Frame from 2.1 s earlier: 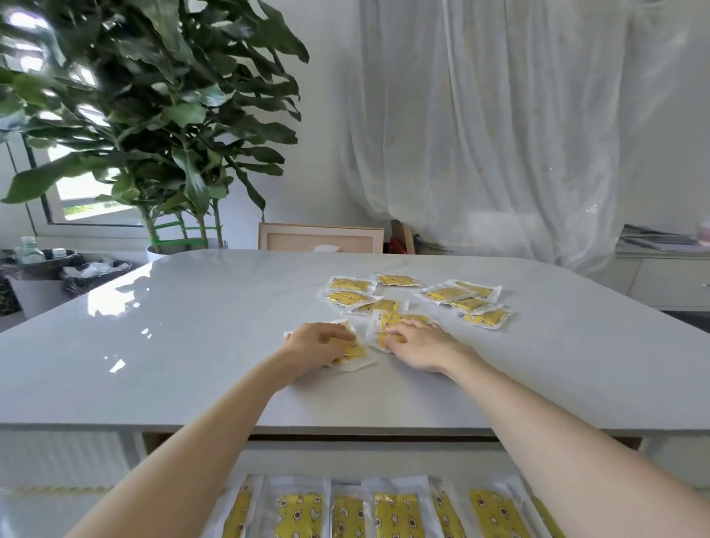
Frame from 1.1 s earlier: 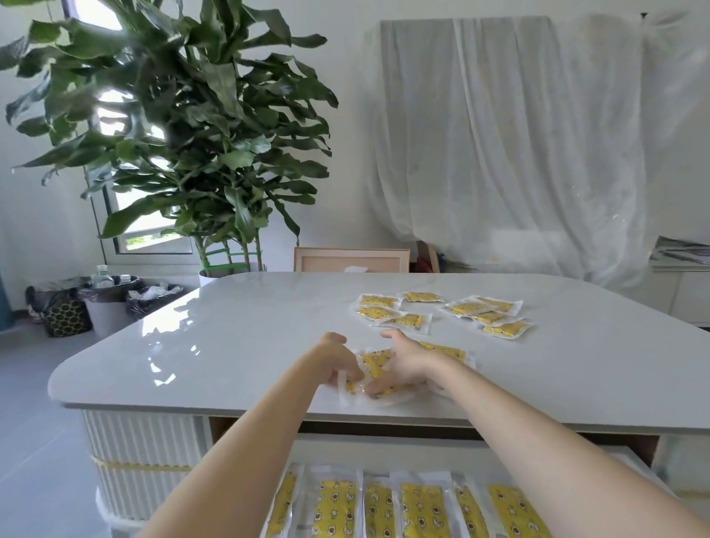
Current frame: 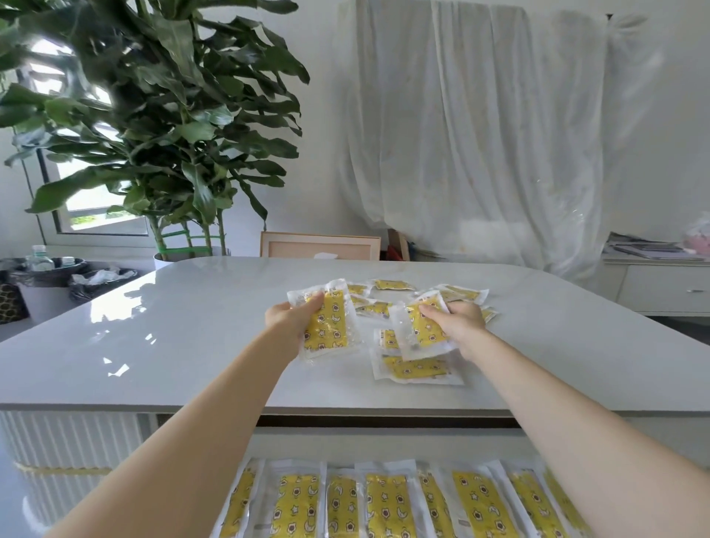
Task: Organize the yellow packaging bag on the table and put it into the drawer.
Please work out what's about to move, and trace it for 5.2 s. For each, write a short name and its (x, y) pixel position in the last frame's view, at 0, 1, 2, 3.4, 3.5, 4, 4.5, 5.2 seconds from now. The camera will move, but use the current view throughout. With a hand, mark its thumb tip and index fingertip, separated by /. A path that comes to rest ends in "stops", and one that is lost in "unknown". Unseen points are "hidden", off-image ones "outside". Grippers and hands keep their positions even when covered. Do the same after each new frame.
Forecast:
yellow patterned packet: (326, 319) (329, 330) (352, 448) (442, 495) (435, 495) (435, 490) (456, 481) (520, 511)
yellow patterned packet: (424, 324) (429, 345) (474, 404) (570, 496) (578, 503) (573, 508) stops
yellow patterned packet: (393, 338) (429, 367) (468, 477) (543, 508) (543, 508) (551, 519) (557, 531) hidden
left hand: (326, 295)/(318, 308) (333, 304)/(320, 315) (371, 427)/(376, 431) (437, 460)/(424, 435) (433, 458)/(422, 437) (433, 468)/(418, 442) (452, 458)/(433, 445) (443, 473)/(441, 450)
right hand: (417, 304)/(426, 320) (423, 319)/(455, 327) (467, 424)/(468, 421) (596, 471)/(582, 455) (574, 537)/(548, 487) (518, 503)/(504, 482) (484, 476)/(485, 482) outside/(487, 501)

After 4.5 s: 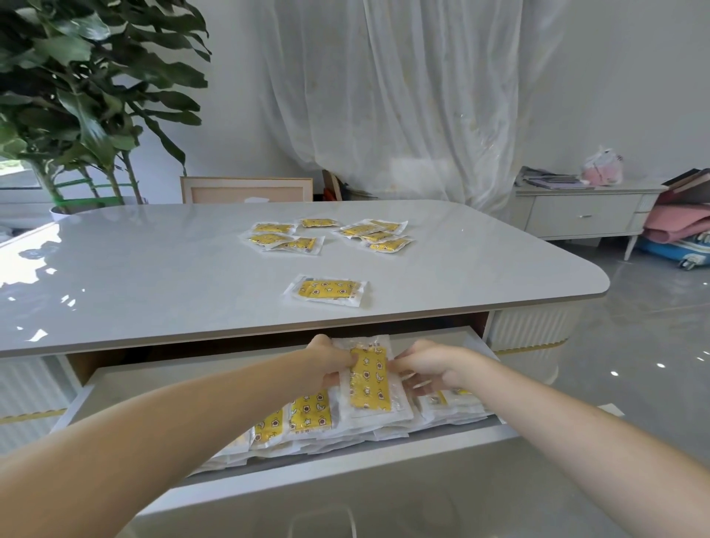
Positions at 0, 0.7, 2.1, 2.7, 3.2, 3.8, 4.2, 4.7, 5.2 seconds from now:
yellow patterned packet: (369, 379) (419, 393) stops
yellow patterned packet: (328, 289) (328, 289) (328, 289) (321, 272) (320, 269) (302, 294) (278, 303) (277, 288) (283, 264)
yellow patterned packet: (378, 235) (378, 235) (378, 235) (372, 237) (366, 239) (343, 270) (341, 279) (340, 282) (371, 247)
yellow patterned packet: (390, 244) (390, 244) (390, 244) (390, 244) (389, 242) hidden hidden hidden (374, 280)
left hand: (359, 358)/(346, 352) (350, 369)/(351, 355) (300, 293)/(297, 276) (329, 261)/(324, 253) (339, 264)/(330, 242) (313, 298)/(305, 280) (299, 294)/(292, 290) (299, 298)/(278, 261) (290, 268)/(282, 263)
right hand: (385, 368)/(388, 373) (405, 409)/(390, 387) (359, 278)/(337, 260) (353, 245)/(360, 227) (348, 247)/(357, 240) (334, 268)/(331, 280) (324, 278)/(353, 258) (321, 296)/(354, 266) (355, 253)/(375, 252)

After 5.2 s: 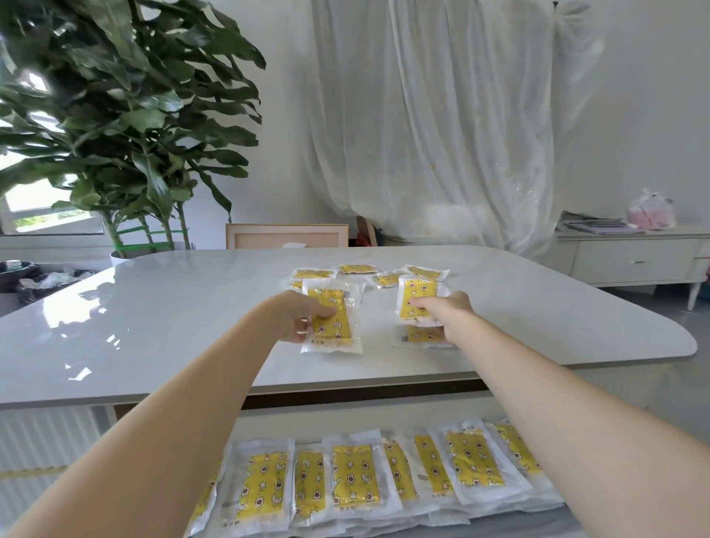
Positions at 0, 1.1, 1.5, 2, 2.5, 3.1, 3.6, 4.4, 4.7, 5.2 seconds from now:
yellow patterned packet: (330, 315) (339, 366) (342, 467) (316, 472) (296, 476) (305, 479) (296, 472) stops
yellow patterned packet: (418, 298) (410, 362) (420, 452) (386, 443) (384, 435) (376, 435) (341, 458) (341, 467) stops
yellow patterned packet: (424, 334) (417, 399) (423, 490) (388, 471) stops
left hand: (336, 320)/(328, 315) (344, 366)/(343, 361) (339, 465)/(349, 468) unknown
right hand: (402, 304)/(423, 303) (397, 366)/(399, 376) (406, 461)/(406, 469) (381, 446)/(392, 426) (383, 434)/(399, 426) (383, 438)/(385, 441) (351, 460)/(363, 453) (352, 512)/(327, 456) (347, 448)/(333, 434) (380, 324)/(372, 315)

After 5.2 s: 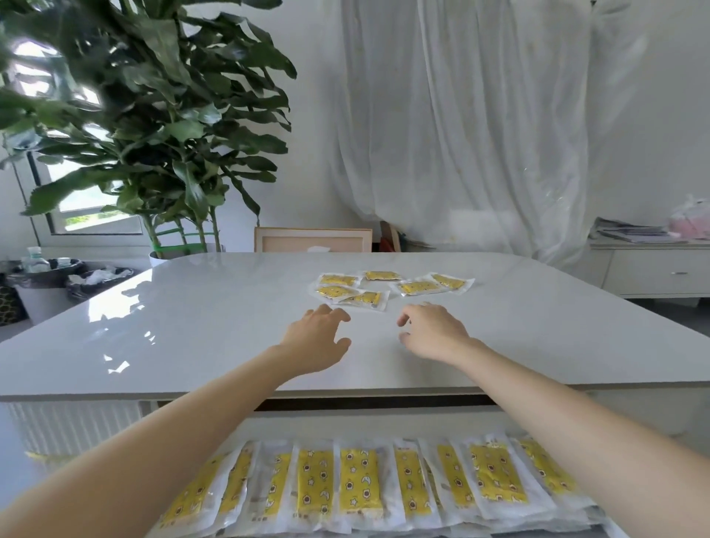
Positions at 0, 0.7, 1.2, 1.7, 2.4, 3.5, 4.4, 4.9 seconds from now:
yellow patterned packet: (336, 292) (336, 292) (329, 293) (309, 324) hidden hidden (270, 358) (251, 355)
yellow patterned packet: (338, 280) (338, 280) (339, 282) (322, 306) (295, 325) (306, 332) (298, 342) (313, 359)
yellow patterned packet: (364, 298) (368, 301) (370, 309) (352, 335) (318, 358) (324, 368) (350, 321) (327, 361)
yellow patterned packet: (382, 276) (382, 276) (380, 276) (369, 296) (359, 309) (350, 312) stops
yellow patterned packet: (418, 287) (413, 284) (407, 292) (394, 316) (361, 341) (383, 357) stops
yellow patterned packet: (448, 282) (450, 278) (438, 283) (430, 301) (437, 323) stops
left hand: (349, 336)/(349, 314) (382, 281)/(373, 267) (382, 289)/(377, 285) (370, 313)/(365, 306) (344, 301)/(346, 314) (303, 327)/(285, 321) (305, 357)/(277, 338) (276, 359)/(261, 332)
right hand: (406, 331)/(398, 322) (406, 278)/(415, 274) (398, 289)/(406, 284) (385, 313)/(391, 307) (389, 325)/(391, 327) (337, 371)/(336, 325) (347, 326)/(360, 324) (313, 354)/(334, 333)

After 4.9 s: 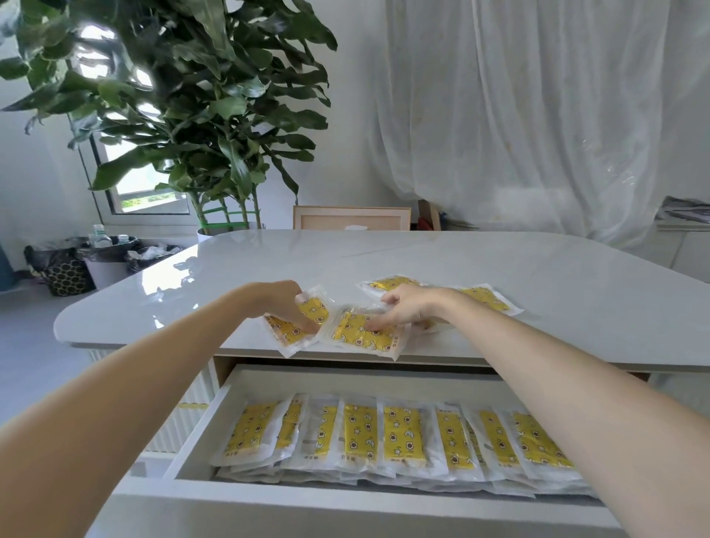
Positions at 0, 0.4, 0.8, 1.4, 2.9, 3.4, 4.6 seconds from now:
yellow patterned packet: (295, 323) (289, 344) (265, 422) (249, 418) hidden hidden hidden
yellow patterned packet: (355, 329) (373, 345) (376, 430) (347, 421) (346, 439) (331, 437) (336, 428)
yellow patterned packet: (371, 332) (371, 331) (380, 406) (358, 407) (409, 418) (435, 424) (450, 435)
left hand: (320, 326)/(304, 301) (316, 351)/(306, 329) (273, 420)/(279, 431) (237, 403)/(235, 364) (357, 478)/(356, 407) (303, 481)/(358, 405) (412, 410)/(419, 398)
right hand: (358, 322)/(377, 305) (365, 328)/(379, 309) (380, 396)/(376, 397) (355, 403)/(370, 374) (423, 421)/(426, 402) (452, 411)/(440, 399) (449, 403)/(435, 398)

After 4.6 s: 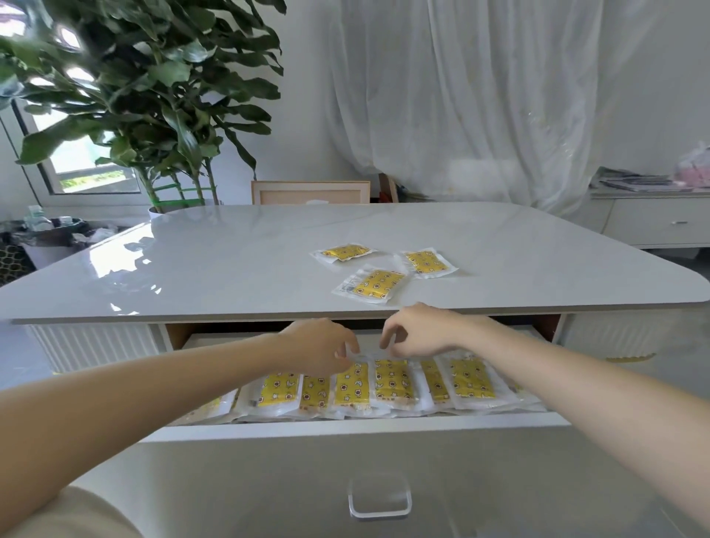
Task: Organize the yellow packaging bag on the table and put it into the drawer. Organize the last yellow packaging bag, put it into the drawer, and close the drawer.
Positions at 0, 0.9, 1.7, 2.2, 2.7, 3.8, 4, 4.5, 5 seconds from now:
yellow patterned packet: (345, 253) (345, 253) (353, 259) (350, 269) (348, 283) (398, 371) (414, 377) (432, 385) (471, 369)
yellow patterned packet: (377, 284) (380, 284) (348, 273) (342, 280) (340, 293) (407, 364) (423, 365) (412, 342) (401, 364)
yellow patterned packet: (426, 262) (419, 255) (412, 256) (402, 268) (397, 281) (496, 359) (495, 374) (504, 380) (512, 387)
left hand: (355, 358)/(363, 348) (403, 280)/(369, 266) (360, 253)/(341, 250) (362, 262)/(338, 261) (364, 276)/(335, 255) (416, 364)/(394, 356) (424, 358)/(412, 357) (438, 371)/(419, 374) (408, 358)/(389, 357)
right hand: (387, 349)/(377, 347) (409, 262)/(407, 256) (401, 264)/(428, 253) (402, 266)/(412, 271) (391, 277)/(399, 283) (504, 364)/(511, 354) (525, 358)/(518, 348) (441, 378)/(447, 373) (477, 363)/(485, 352)

